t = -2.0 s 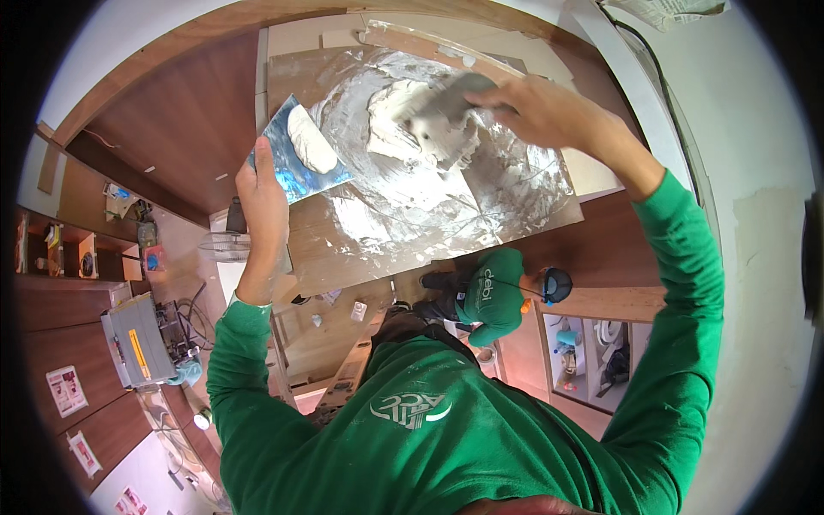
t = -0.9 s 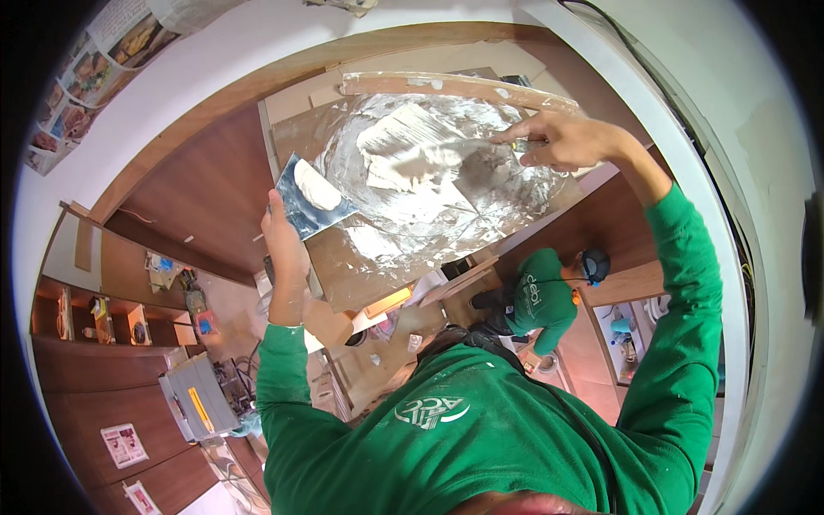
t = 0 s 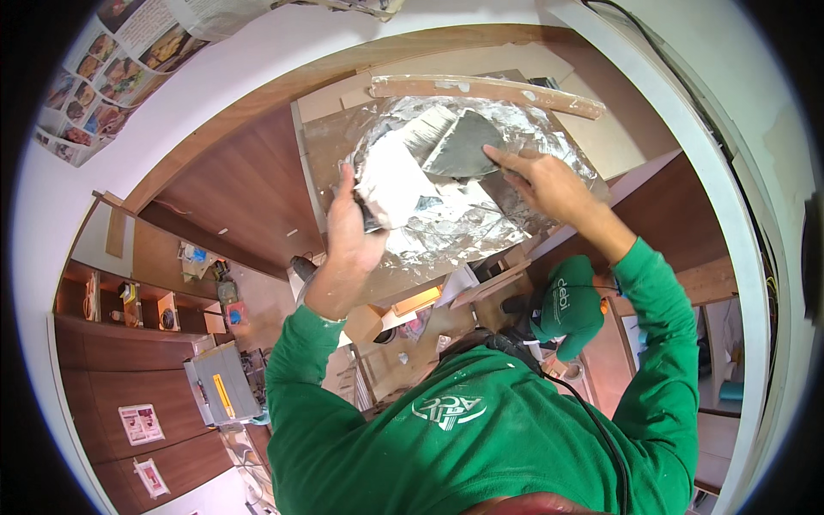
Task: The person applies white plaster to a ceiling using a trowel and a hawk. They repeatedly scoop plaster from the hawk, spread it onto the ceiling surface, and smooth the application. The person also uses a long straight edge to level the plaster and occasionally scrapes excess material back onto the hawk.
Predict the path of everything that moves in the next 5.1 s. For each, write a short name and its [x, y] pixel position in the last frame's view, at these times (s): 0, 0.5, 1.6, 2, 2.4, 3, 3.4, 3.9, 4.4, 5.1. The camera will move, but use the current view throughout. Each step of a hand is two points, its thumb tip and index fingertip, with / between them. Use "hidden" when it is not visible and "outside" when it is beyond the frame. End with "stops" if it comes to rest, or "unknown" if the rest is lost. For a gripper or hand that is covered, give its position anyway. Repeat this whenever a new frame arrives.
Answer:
blue steel scraper blade: [389, 188] [293, 229] [421, 148] [404, 99] [443, 130] [691, 215] [753, 182] [756, 178] hidden [789, 221]
putty knife with yellow-gray handle: [479, 151] [556, 181] [482, 133] [559, 211] [561, 259] [727, 340] [801, 322] hidden hidden [796, 304]
left hand: [342, 166]/[372, 159] [253, 226]/[276, 212] [372, 127]/[407, 121] [336, 89]/[377, 74] [473, 205]/[446, 78] [677, 211]/[704, 215] [747, 173]/[736, 178] [749, 169]/[744, 172] unknown
right hand: [509, 178]/[495, 147] [563, 175]/[570, 187] [533, 164]/[508, 129] [580, 205]/[555, 200] [593, 268]/[573, 278] [737, 356]/[722, 339] unknown

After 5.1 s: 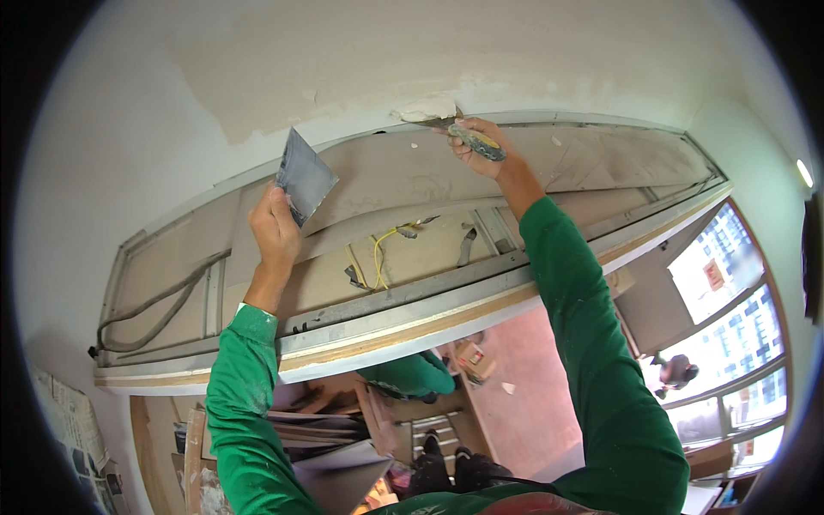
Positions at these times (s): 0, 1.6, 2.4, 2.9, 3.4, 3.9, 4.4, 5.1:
blue steel scraper blade: [304, 176] [329, 187] [325, 188] [326, 180] [307, 175] [349, 178] [322, 167] [324, 161]
putty knife with yellow-gray handle: [451, 126] [434, 62] [343, 185] [433, 195] [391, 237] [433, 130] [422, 96] outside
left hand: [275, 188]/[287, 198] [309, 187]/[323, 197] [300, 177]/[326, 170] [281, 183]/[308, 177] [265, 196]/[303, 187] [332, 199]/[336, 181] [317, 187]/[319, 176] [320, 184]/[321, 178]
right hand: [461, 120]/[454, 121] [447, 50]/[431, 61] [393, 208]/[348, 178] [443, 194]/[433, 201] [414, 228]/[386, 245] [466, 127]/[436, 146] [426, 84]/[413, 94] outside

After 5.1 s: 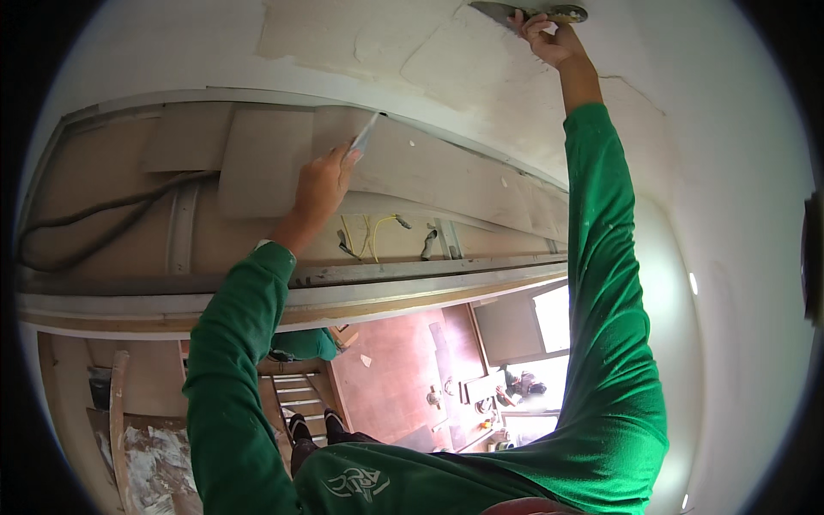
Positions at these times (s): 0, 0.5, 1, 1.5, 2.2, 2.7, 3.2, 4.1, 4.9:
blue steel scraper blade: [363, 134] [355, 152] [356, 144] [352, 139] [383, 191] [364, 165] [368, 168] [366, 161] [358, 148]
putty knife with yellow-gray handle: [518, 15] [432, 175] [444, 143] [402, 197] [423, 158] [411, 85] [487, 3] [423, 149] [420, 184]
left hand: [353, 153]/[348, 145] [322, 128]/[353, 133] [322, 128]/[347, 133] [317, 126]/[337, 132] [370, 163]/[361, 183] [354, 153]/[347, 170] [359, 155]/[354, 167] [342, 131]/[365, 140] [327, 130]/[346, 136]
right hand: [546, 14]/[525, 15] [455, 203]/[446, 167] [450, 179]/[445, 158] [415, 222]/[410, 214] [437, 172]/[430, 170] [421, 82]/[411, 85] [512, 2]/[488, 4] [444, 190]/[435, 158] [420, 213]/[417, 204]

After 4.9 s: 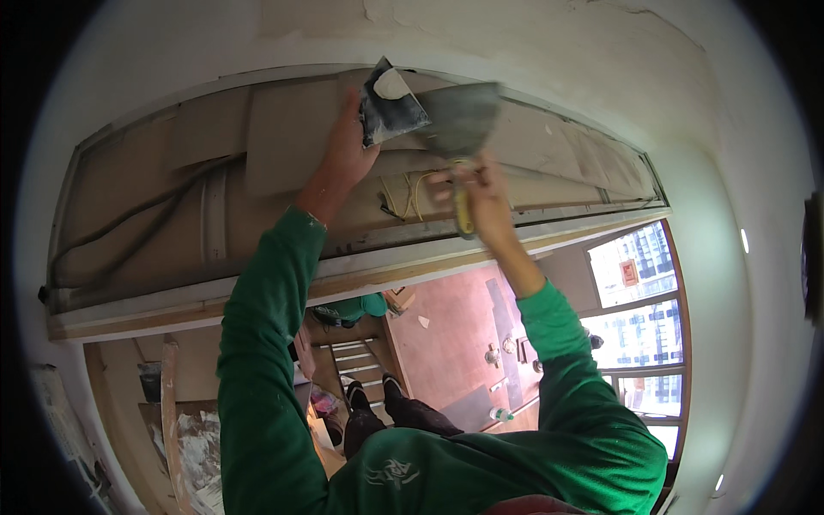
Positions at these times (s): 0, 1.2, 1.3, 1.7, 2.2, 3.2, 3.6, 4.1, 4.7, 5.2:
blue steel scraper blade: [389, 106] [401, 125] [398, 122] [382, 105] [379, 105] [423, 340] [424, 418] outside outside outside
putty knife with yellow-gray handle: [458, 135] [432, 93] [435, 61] [398, 27] [451, 138] [524, 372] [463, 439] [379, 440] [289, 448] [286, 509]
left hand: [352, 93]/[374, 96] [373, 100]/[367, 134] [374, 101]/[367, 133] [360, 95]/[361, 122] [366, 94]/[371, 108] [405, 336]/[404, 312] [397, 418]/[423, 404] outside outside outside
right hand: [462, 166]/[459, 156] [444, 100]/[440, 110] [441, 67]/[435, 76] [406, 18]/[395, 26] outside [522, 406]/[517, 385] [497, 442]/[485, 432] [407, 442]/[401, 439] [297, 443]/[307, 439] [295, 510]/[303, 508]

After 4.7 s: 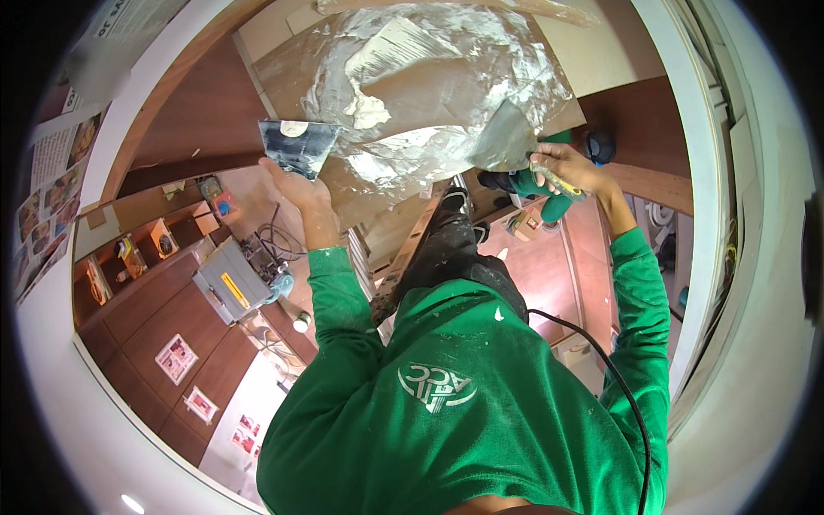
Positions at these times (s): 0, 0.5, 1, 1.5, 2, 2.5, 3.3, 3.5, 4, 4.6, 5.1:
blue steel scraper blade: [299, 145] [294, 156] [298, 154] [308, 155] [297, 156] [341, 116] [414, 125] [434, 110] [523, 118] [520, 122] [472, 79]
putty knife with yellow-gray handle: [515, 148] [397, 146] [399, 78] [427, 50] [372, 98] [445, 118] [550, 130] [564, 147] [509, 206] [607, 217] [604, 193]
left hand: [262, 162]/[276, 141] [262, 171]/[275, 146] [264, 172]/[275, 147] [270, 173]/[282, 149] [261, 172]/[274, 146] [287, 116]/[322, 97] [346, 108]/[387, 95] [365, 97]/[406, 83] [442, 74]/[485, 68] [465, 85]/[516, 90] [378, 65]/[429, 47]
right hand: [532, 158]/[535, 169] [403, 158]/[404, 168] [407, 83]/[403, 96] [443, 48]/[454, 56] [386, 96]/[399, 103] [502, 149]/[467, 95] [561, 178]/[534, 163] [572, 210]/[537, 187] [522, 200]/[513, 176] [602, 249]/[575, 277] [614, 229]/[593, 222]

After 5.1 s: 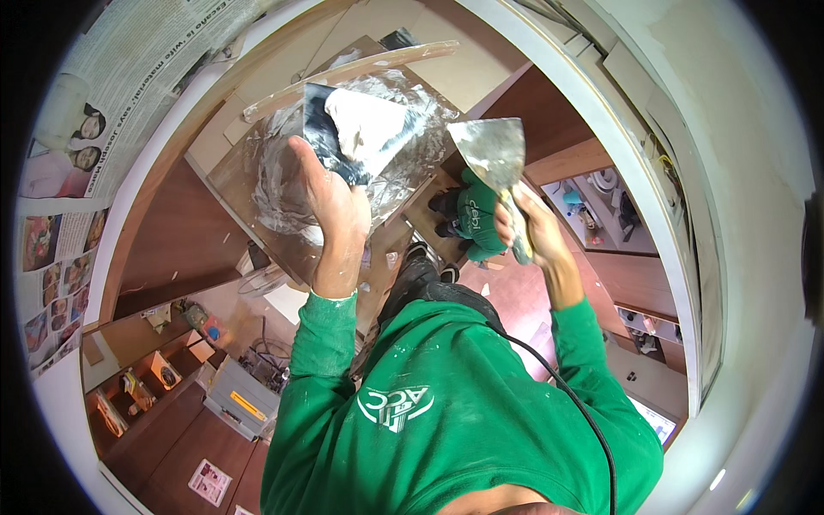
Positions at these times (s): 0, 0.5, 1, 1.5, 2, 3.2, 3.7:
blue steel scraper blade: [357, 131] [410, 112] [442, 201] [447, 186] [478, 156] [560, 30] [561, 33]
putty knife with yellow-gray handle: [497, 167] [482, 193] [576, 185] [547, 180] [539, 255] [685, 90] [687, 64]
left hand: [292, 144]/[323, 122] [357, 128]/[385, 122] [405, 182]/[417, 182] [405, 142]/[440, 141] [439, 186]/[425, 145] [552, 25]/[546, 34] [555, 33]/[551, 45]
right hand: [519, 189]/[502, 195] [513, 225]/[491, 224] [584, 248]/[561, 227] [559, 229]/[562, 194] [576, 272]/[549, 281] [691, 93]/[683, 90] [698, 70]/[688, 64]

